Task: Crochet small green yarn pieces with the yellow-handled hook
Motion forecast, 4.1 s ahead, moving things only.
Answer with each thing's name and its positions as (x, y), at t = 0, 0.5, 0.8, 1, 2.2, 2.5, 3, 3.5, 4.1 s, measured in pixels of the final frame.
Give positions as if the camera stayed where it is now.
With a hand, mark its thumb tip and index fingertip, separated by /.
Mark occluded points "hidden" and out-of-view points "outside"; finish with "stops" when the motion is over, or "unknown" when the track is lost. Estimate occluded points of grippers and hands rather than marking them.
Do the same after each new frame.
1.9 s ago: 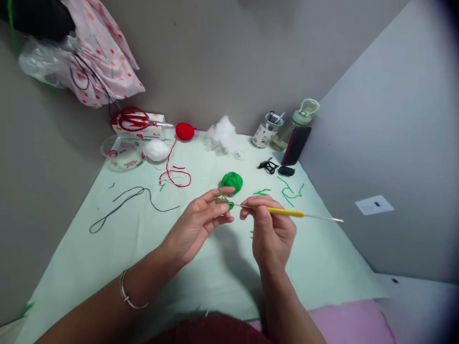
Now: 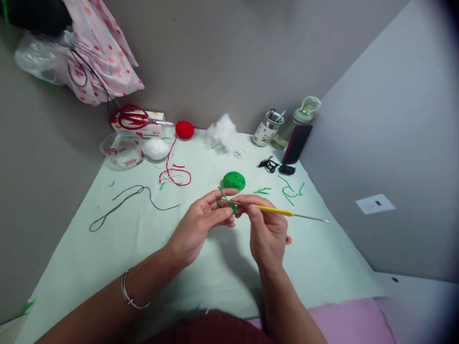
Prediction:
yellow-handled crochet hook: (276, 211) (269, 237) (287, 209) (279, 214) (272, 200) (277, 224) (279, 206) (267, 212) (268, 205)
left hand: (237, 207)/(239, 192) (234, 204)/(234, 190) (231, 202)/(235, 190) (233, 205)/(236, 194) (237, 206)/(239, 193) (233, 203)/(232, 190) (230, 201)/(234, 190) (236, 206)/(239, 194) (233, 203)/(236, 192)
right hand: (249, 203)/(238, 202) (241, 216)/(231, 208) (257, 205)/(245, 204) (252, 203)/(241, 203) (257, 199)/(245, 200) (247, 212)/(237, 205) (255, 202)/(243, 201) (243, 203)/(233, 202) (248, 199)/(239, 199)

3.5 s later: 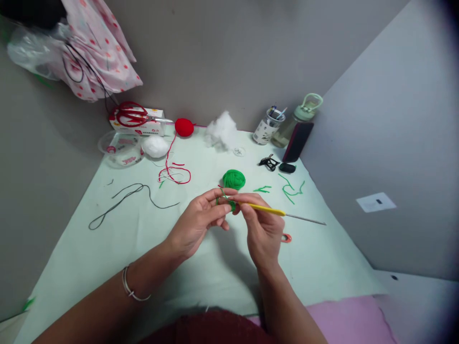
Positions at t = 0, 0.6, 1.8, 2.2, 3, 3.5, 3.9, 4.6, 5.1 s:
yellow-handled crochet hook: (268, 210) (269, 203) (276, 201) (278, 197) (275, 196) (237, 239) (278, 199) (271, 196) (283, 205)
left hand: (237, 204)/(239, 192) (234, 201)/(236, 190) (234, 202)/(235, 188) (234, 201)/(234, 189) (234, 201)/(235, 188) (232, 199)/(231, 187) (233, 202)/(235, 189) (238, 205)/(236, 190) (232, 203)/(232, 190)
right hand: (243, 201)/(233, 200) (249, 197)/(239, 197) (256, 199)/(245, 198) (262, 198)/(251, 198) (261, 197)/(248, 199) (231, 215)/(219, 206) (261, 197)/(249, 198) (257, 194)/(246, 195) (260, 202)/(248, 202)

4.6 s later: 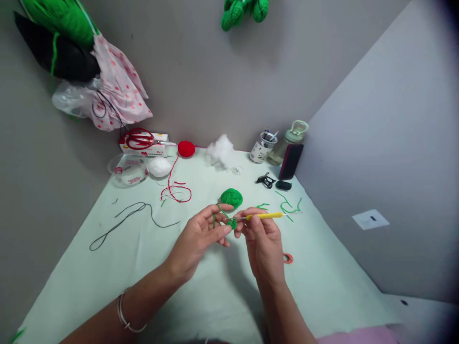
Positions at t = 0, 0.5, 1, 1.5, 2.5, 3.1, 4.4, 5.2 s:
yellow-handled crochet hook: (265, 216) (276, 224) (277, 235) (275, 239) (275, 240) (262, 256) (251, 260) (274, 234)
small green crochet piece: (232, 224) (229, 224) (227, 224) (226, 224) (227, 225) (224, 225) (227, 228) (221, 221)
left hand: (236, 224)/(234, 209) (230, 223)/(230, 209) (228, 225)/(227, 210) (224, 225)/(226, 210) (226, 227)/(227, 212) (221, 227)/(228, 215) (231, 230)/(228, 213) (222, 223)/(223, 203)
right hand: (252, 214)/(243, 215) (255, 221)/(244, 222) (252, 227)/(241, 225) (250, 229)/(239, 226) (249, 232)/(239, 228) (238, 239)/(226, 235) (236, 233)/(227, 230) (251, 226)/(242, 223)

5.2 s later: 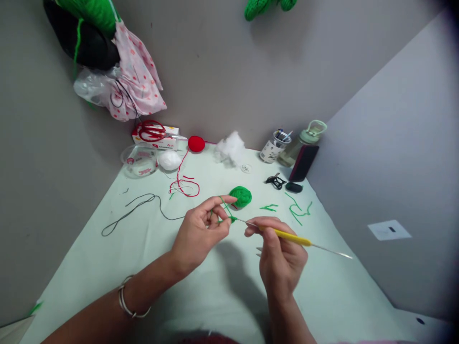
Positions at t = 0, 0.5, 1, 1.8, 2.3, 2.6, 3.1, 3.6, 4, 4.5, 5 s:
yellow-handled crochet hook: (290, 237) (282, 232) (279, 218) (289, 229) (290, 228) (290, 228) (288, 227) (282, 234) (288, 229) (290, 247) (249, 270)
small green crochet piece: (232, 219) (240, 221) (240, 226) (238, 221) (237, 220) (236, 220) (237, 223) (239, 223) (236, 220) (234, 220) (241, 225)
left hand: (234, 221)/(235, 201) (243, 223)/(244, 208) (247, 229)/(251, 212) (245, 225)/(245, 213) (243, 223)/(242, 213) (243, 223)/(242, 214) (245, 226)/(244, 212) (247, 226)/(240, 195) (242, 223)/(237, 197) (237, 223)/(237, 202) (248, 227)/(242, 203)
right hand: (265, 226)/(255, 222) (256, 223)/(249, 222) (272, 213)/(261, 220) (268, 219)/(259, 217) (272, 221)/(259, 221) (270, 220)/(260, 221) (269, 220)/(259, 222) (260, 227)/(250, 225) (269, 224)/(257, 224) (261, 234)/(250, 230) (238, 239)/(234, 231)

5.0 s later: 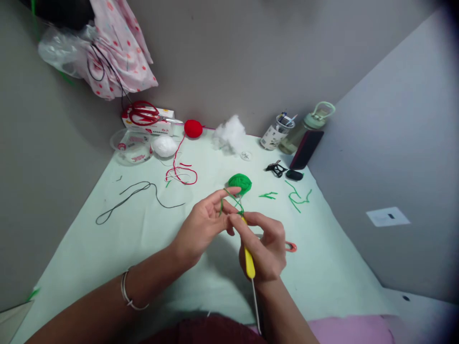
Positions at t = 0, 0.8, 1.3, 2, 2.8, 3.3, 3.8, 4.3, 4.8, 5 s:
yellow-handled crochet hook: (249, 258) (292, 214) (287, 210) (236, 192) (115, 157) (150, 153) (159, 152) (155, 150) (155, 152) (159, 158)
small green crochet piece: (241, 213) (236, 210) (238, 214) (195, 184) outside (78, 136) (106, 137) (101, 133) (98, 134) (102, 139)
small green yarn ball: (240, 183) (240, 183) (240, 183) (240, 183) (234, 202) (230, 194) (236, 186) (236, 182) (239, 170) (230, 181)
left hand: (248, 214)/(241, 190) (242, 211)/(239, 186) (241, 212)/(249, 193) (200, 173)/(195, 174) unknown
right hand: (237, 227)/(233, 219) (273, 208)/(262, 209) (275, 205)/(263, 210) (215, 217)/(210, 210) (231, 204)/(232, 191) (236, 201)/(228, 191) (244, 194)/(238, 190) (246, 193)/(235, 183) (245, 184)/(244, 185) (242, 184)/(243, 186)

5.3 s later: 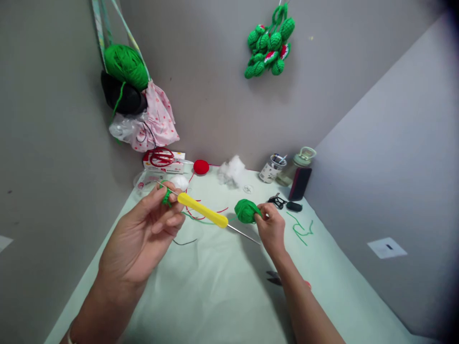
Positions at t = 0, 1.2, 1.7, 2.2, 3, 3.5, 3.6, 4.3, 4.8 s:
yellow-handled crochet hook: (203, 210) (206, 213) (262, 251) (285, 249) (290, 266) (291, 268) (304, 254) (292, 249) (288, 243)
small green crochet piece: (167, 196) (173, 199) (238, 233) (255, 248) (256, 247) (255, 242) (248, 238) (257, 245) (255, 241)
small green yarn ball: (246, 211) (235, 221) stops
left hand: (166, 190)/(161, 185) (172, 191)/(173, 188) (240, 224)/(240, 227) (263, 247)/(256, 229) (261, 243)/(255, 226) (257, 238)/(257, 229) (254, 235)/(254, 226) (261, 243)/(258, 227) (259, 242)/(254, 228)
right hand: (257, 216)/(256, 217) (275, 203)/(273, 202) (249, 245)/(248, 222) (269, 245)/(268, 244) (262, 248)/(256, 246) (266, 249)/(260, 240) (277, 244)/(268, 240) (271, 242)/(265, 240) (269, 239)/(262, 237)

